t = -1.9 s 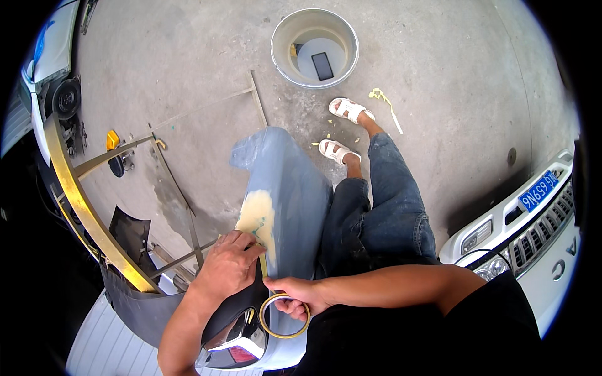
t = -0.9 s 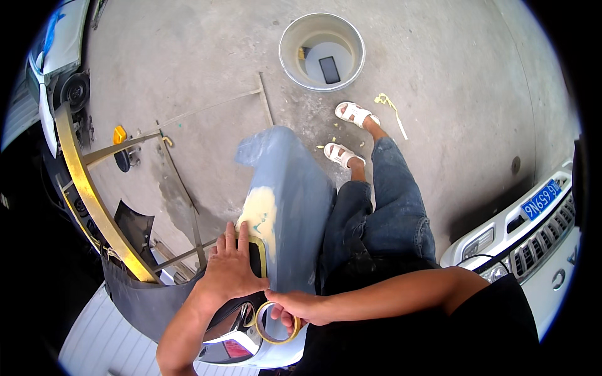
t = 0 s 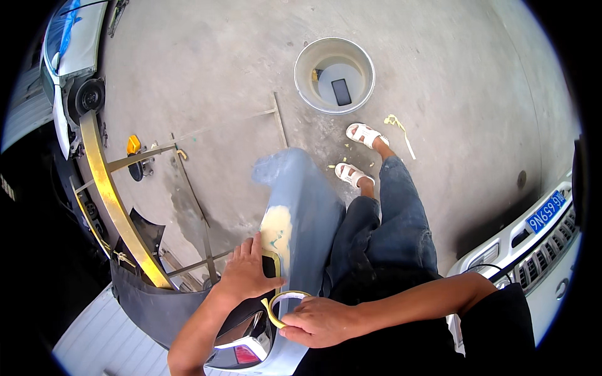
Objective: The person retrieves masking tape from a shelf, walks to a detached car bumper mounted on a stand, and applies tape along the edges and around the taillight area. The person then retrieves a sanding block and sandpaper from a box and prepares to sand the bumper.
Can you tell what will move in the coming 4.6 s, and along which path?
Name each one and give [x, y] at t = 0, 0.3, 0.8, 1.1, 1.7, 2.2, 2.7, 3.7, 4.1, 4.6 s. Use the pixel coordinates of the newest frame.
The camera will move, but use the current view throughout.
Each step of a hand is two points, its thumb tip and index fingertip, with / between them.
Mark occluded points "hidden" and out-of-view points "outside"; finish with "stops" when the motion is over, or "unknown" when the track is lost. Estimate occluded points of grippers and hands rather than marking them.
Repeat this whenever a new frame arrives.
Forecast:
yellow masking tape roll: [288, 309] [298, 278] [293, 278] [294, 276] [301, 273] [306, 281] [294, 296] [290, 327] [293, 322] [294, 329]
left hand: [279, 279]/[254, 234] [239, 244]/[230, 230] [249, 258]/[248, 263] [266, 263]/[268, 266] [253, 249]/[243, 251] [273, 255]/[253, 243] [277, 260]/[253, 236] [277, 291]/[257, 238] [277, 298]/[261, 240] [278, 268]/[249, 234]
right hand: [284, 336]/[302, 332] [299, 299]/[308, 303] [293, 294]/[302, 297] [293, 298]/[304, 297] [294, 257]/[304, 269] [301, 259]/[304, 276] [295, 271]/[294, 291] [275, 299]/[285, 322] [269, 338]/[287, 339] [287, 357]/[309, 347]

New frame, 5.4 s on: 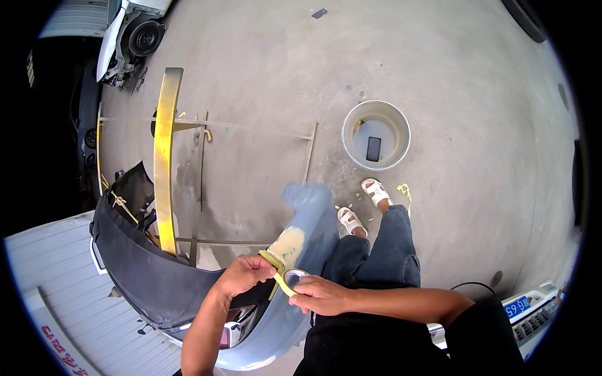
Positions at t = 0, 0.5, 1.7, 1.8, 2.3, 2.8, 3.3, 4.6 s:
yellow masking tape roll: [295, 283] [302, 293] [293, 311] [303, 298] [294, 243] [273, 238] [285, 249] [285, 250]
left hand: [274, 270]/[274, 273] [263, 257]/[257, 257] [276, 263]/[259, 253] [268, 258]/[260, 254] [259, 241]/[255, 241] [274, 252]/[271, 260] [267, 260]/[267, 267] [271, 260]/[268, 255]
right hand: [293, 297]/[302, 302] [290, 280]/[297, 293] [286, 329]/[300, 324] [296, 303]/[307, 303] [295, 252]/[298, 251] [275, 244]/[285, 241] [277, 247]/[277, 243] [280, 251]/[279, 250]

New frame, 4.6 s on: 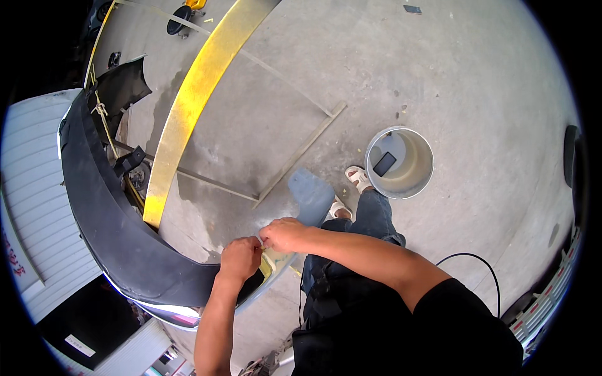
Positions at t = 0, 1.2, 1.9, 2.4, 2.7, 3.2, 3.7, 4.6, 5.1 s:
yellow masking tape roll: [275, 244] [300, 221] [376, 171] hidden hidden hidden hidden [406, 185] [412, 184]
left hand: [259, 252]/[257, 246] [294, 227]/[286, 221] [293, 215]/[292, 209] [294, 214]/[292, 207] [289, 213]/[287, 207] [285, 207]/[281, 204] [301, 215]/[299, 206] [284, 225]/[282, 224] [279, 224]/[277, 219]
right hand: [269, 244]/[268, 241] [279, 224]/[281, 223] [360, 160]/[359, 162] [385, 175]/[389, 167] [390, 170]/[393, 163] [383, 171]/[390, 168] [384, 171]/[392, 171] [394, 180]/[399, 187] [401, 177]/[400, 180]

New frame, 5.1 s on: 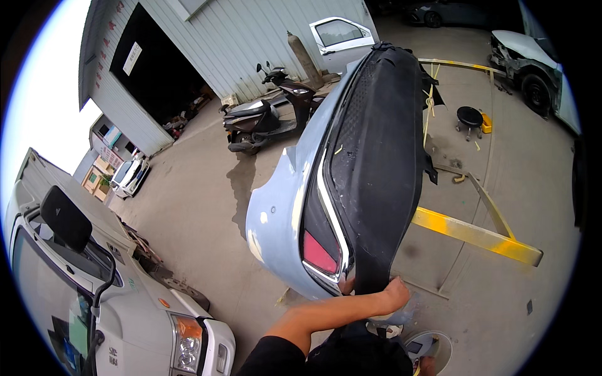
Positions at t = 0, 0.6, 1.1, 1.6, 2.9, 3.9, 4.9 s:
yellow masking tape roll: [419, 368] [419, 340] [416, 336] [417, 337] [286, 284] [287, 246] [295, 251]
left hand: [397, 299]/[396, 295] [347, 303]/[345, 301] [363, 315]/[355, 322] [326, 303]/[326, 309] [283, 245]/[281, 244] [324, 135]/[323, 135] [312, 160]/[316, 158]
right hand: [421, 358]/[419, 359] [417, 336]/[417, 336] [415, 332]/[415, 332] [415, 336]/[415, 334] [269, 295]/[280, 279] [271, 248]/[278, 235] [279, 251]/[287, 238]

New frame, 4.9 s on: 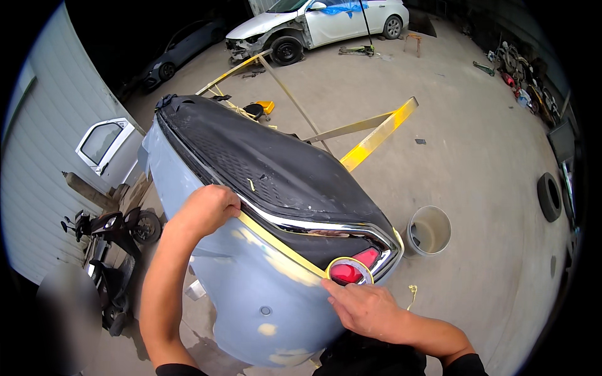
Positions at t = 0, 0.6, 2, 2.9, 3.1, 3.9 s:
yellow masking tape roll: [349, 276] [356, 279] [377, 285] [389, 286] [388, 286] [393, 283]
left hand: [235, 213]/[235, 209] [251, 228]/[250, 225] [298, 264]/[296, 265] [328, 281]/[327, 281] [331, 281]/[327, 282] [354, 302]/[356, 290]
right hand: [335, 302]/[329, 281] [344, 304]/[331, 280] [369, 312]/[353, 286] [379, 311]/[363, 291] [379, 312]/[364, 289] [380, 303]/[370, 285]

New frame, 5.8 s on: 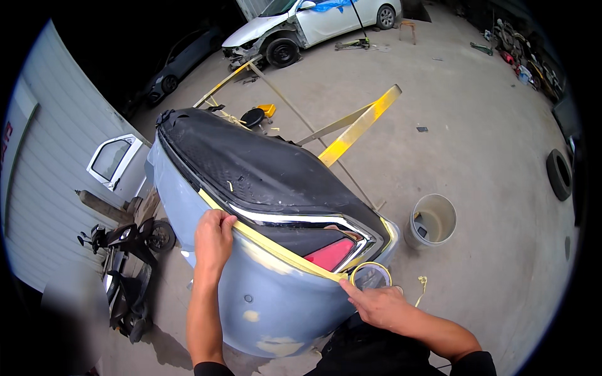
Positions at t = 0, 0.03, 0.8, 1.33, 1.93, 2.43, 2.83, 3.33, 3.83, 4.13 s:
yellow masking tape roll: [371, 279] [370, 279] [376, 277] [380, 283] [379, 272] [371, 274] [368, 300] [362, 332] [356, 359] outside
left hand: [233, 219]/[227, 221] [232, 218]/[226, 220] [317, 286]/[313, 264] [306, 285]/[296, 259] [337, 296]/[342, 271] [351, 277]/[353, 258] [361, 278]/[355, 262] [357, 317]/[348, 311] [359, 369]/[349, 363] outside
right hand: [358, 303]/[347, 282] [357, 303]/[346, 281] [357, 299]/[349, 275] [365, 307]/[353, 282] [362, 290]/[355, 273] [366, 263]/[368, 263] [396, 266]/[397, 266] [382, 308]/[379, 306] [365, 369]/[352, 365] outside

